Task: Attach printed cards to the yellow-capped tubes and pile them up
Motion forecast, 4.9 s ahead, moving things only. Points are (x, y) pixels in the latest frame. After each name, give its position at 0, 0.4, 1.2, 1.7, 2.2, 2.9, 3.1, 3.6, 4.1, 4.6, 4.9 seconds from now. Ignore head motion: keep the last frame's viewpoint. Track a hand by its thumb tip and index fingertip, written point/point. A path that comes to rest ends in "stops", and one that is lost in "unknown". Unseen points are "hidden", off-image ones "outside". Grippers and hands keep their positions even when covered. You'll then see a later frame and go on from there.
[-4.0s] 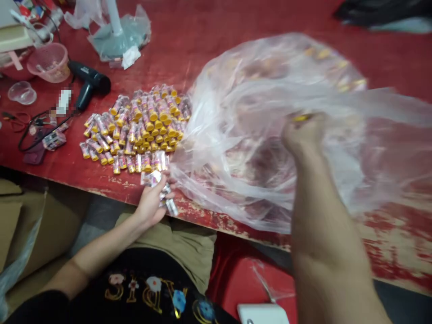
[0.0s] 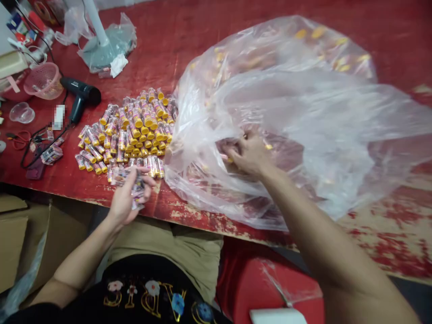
stack of printed cards: (132, 183) (179, 209) (161, 201) (154, 207) (158, 214) (156, 216) (155, 218) (149, 219) (132, 207) (137, 204) (163, 202)
yellow-capped tube: hidden hidden (257, 186) (211, 231) (201, 242) (179, 229) (176, 228) (170, 224) (150, 191) (154, 173) (154, 173)
yellow-capped tube: hidden (242, 178) (242, 178) (242, 178) (242, 178) (242, 178) (242, 178) (242, 178) (242, 178) (246, 168) (232, 186)
left hand: (140, 167)/(147, 174) (194, 191)/(202, 195) (181, 198)/(173, 199) (174, 199)/(168, 200) (184, 219)/(177, 214) (184, 233)/(184, 215) (182, 241)/(181, 218) (177, 248)/(168, 226) (145, 202)/(148, 199) (148, 193)/(147, 192) (172, 187)/(173, 189)

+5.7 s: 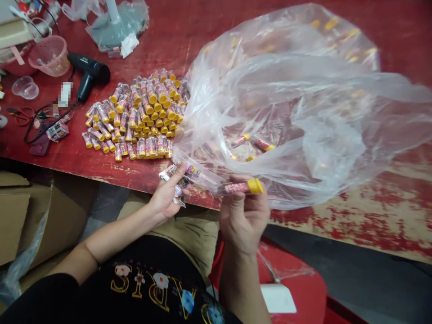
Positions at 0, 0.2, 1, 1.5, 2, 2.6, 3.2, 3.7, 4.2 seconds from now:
stack of printed cards: (173, 179) (176, 182) (173, 174) (179, 187) (173, 189) (124, 200) (151, 197) (173, 193) (178, 181)
yellow-capped tube: (240, 187) (230, 183) (205, 194) (201, 188) (194, 188) (165, 149) (170, 149) (170, 149) hidden
yellow-capped tube: (263, 144) (263, 144) (263, 144) (263, 144) (263, 144) (263, 144) (265, 145) (254, 169) (223, 195)
left hand: (192, 162)/(186, 166) (196, 166)/(190, 172) (202, 181)/(191, 180) (207, 197)/(201, 195) (199, 197)/(196, 195) (142, 193)/(144, 201) unknown
right hand: (232, 190)/(233, 179) (221, 188)/(244, 172) (209, 205)/(212, 191) (207, 199)/(212, 187) (198, 193)/(204, 187) (156, 148)/(155, 147) (257, 146)/(260, 149) (244, 166)/(246, 167) (206, 176)/(202, 175)

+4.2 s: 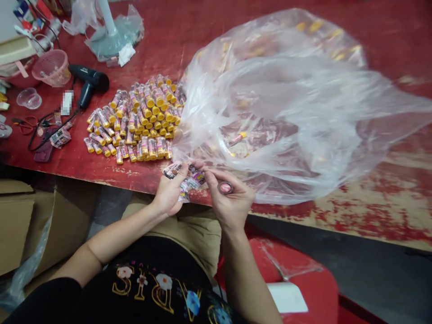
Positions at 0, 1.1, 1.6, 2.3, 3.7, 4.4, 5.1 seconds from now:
stack of printed cards: (181, 177) (181, 167) (179, 169) (181, 173) (144, 181) (115, 181) (159, 168)
yellow-capped tube: (225, 187) (235, 186) (236, 183) (217, 185) (160, 177) (142, 151) hidden
yellow-capped tube: (238, 139) (238, 139) (238, 139) (238, 139) (238, 139) (238, 139) (200, 168)
left hand: (199, 155)/(198, 160) (202, 144)/(190, 159) (195, 150)/(188, 162) (203, 162)/(191, 172) (169, 183)/(162, 178) (127, 169)/(123, 168) (179, 162)/(168, 155)
right hand: (208, 171)/(204, 170) (227, 189)/(232, 175) (219, 175)/(220, 180) (213, 191)/(218, 174) (173, 186)/(171, 178) (151, 149)/(147, 144) (200, 171)/(201, 168)

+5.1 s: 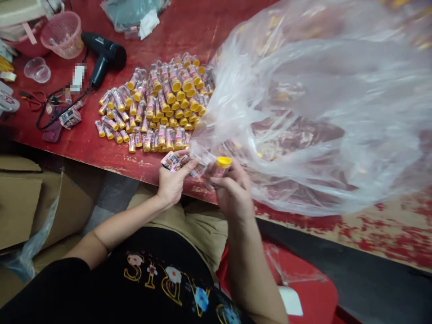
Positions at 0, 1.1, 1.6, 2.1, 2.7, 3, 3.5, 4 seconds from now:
stack of printed cards: (175, 163) (178, 164) (184, 167) (186, 167) (186, 167) (185, 170) (183, 168) (187, 171)
yellow-capped tube: (221, 167) (237, 175) (255, 183) (260, 192) (247, 201) (240, 194) (237, 200) (234, 200)
left hand: (202, 159)/(186, 149) (210, 159)/(191, 153) (214, 161)/(200, 154) (217, 163)/(204, 157) (219, 169)/(206, 156) (216, 168)/(204, 161) (213, 164)/(203, 161) (217, 174)/(206, 164)
right hand: (222, 171)/(222, 168) (229, 170)/(221, 174) (256, 184)/(261, 171) (262, 196)/(272, 188) (247, 206)/(253, 195) (258, 209)/(257, 197) (246, 213)/(250, 202) (239, 213)/(245, 203)

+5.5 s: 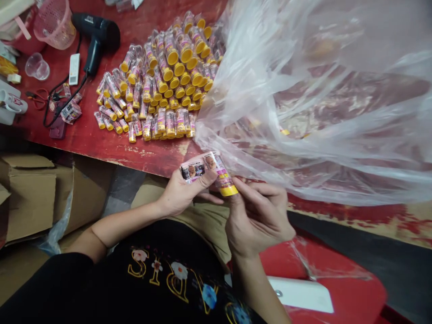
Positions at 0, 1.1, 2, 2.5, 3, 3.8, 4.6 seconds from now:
stack of printed cards: (194, 170) (154, 171) (185, 156) (185, 155) (179, 151) (181, 155) (187, 163)
yellow-capped tube: (222, 176) (171, 116) (175, 118) stops
yellow-capped tube: hidden hidden (237, 166) (246, 164) (246, 164) (255, 194) (219, 169)
left hand: (229, 174)/(219, 157) (159, 159)/(162, 149) (207, 147)/(199, 147) (212, 142)/(201, 145) (201, 133)/(194, 138) (202, 138)/(192, 134) (219, 158)/(206, 155)
right hand: (227, 188)/(238, 177) (181, 126)/(179, 119) (209, 155)/(211, 162) (219, 152)/(219, 158) (229, 173)/(239, 149) (218, 179)/(236, 168) (213, 187)/(220, 156)

